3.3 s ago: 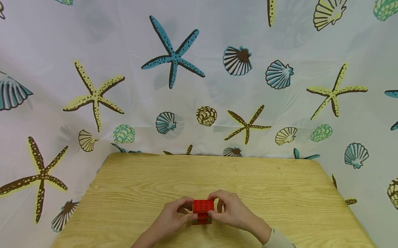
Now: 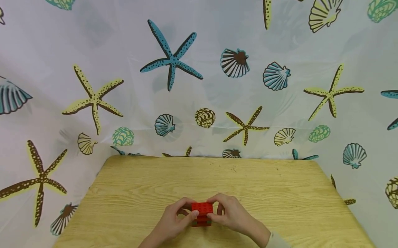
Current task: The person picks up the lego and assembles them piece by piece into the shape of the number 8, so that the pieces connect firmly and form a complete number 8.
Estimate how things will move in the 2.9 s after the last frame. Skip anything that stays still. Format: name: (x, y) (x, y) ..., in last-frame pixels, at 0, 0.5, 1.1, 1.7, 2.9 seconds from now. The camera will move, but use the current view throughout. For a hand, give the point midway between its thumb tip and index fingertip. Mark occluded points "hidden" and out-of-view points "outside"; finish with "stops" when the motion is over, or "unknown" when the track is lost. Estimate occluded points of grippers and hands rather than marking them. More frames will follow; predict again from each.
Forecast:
red lego brick: (202, 207) (202, 208) (202, 208) (204, 197) (210, 183)
red, green and yellow lego assembly: (201, 220) (201, 220) (202, 220) (204, 214) (210, 198)
left hand: (188, 199) (188, 199) (189, 200) (190, 190) (195, 178)
right hand: (197, 201) (196, 200) (197, 200) (199, 191) (203, 178)

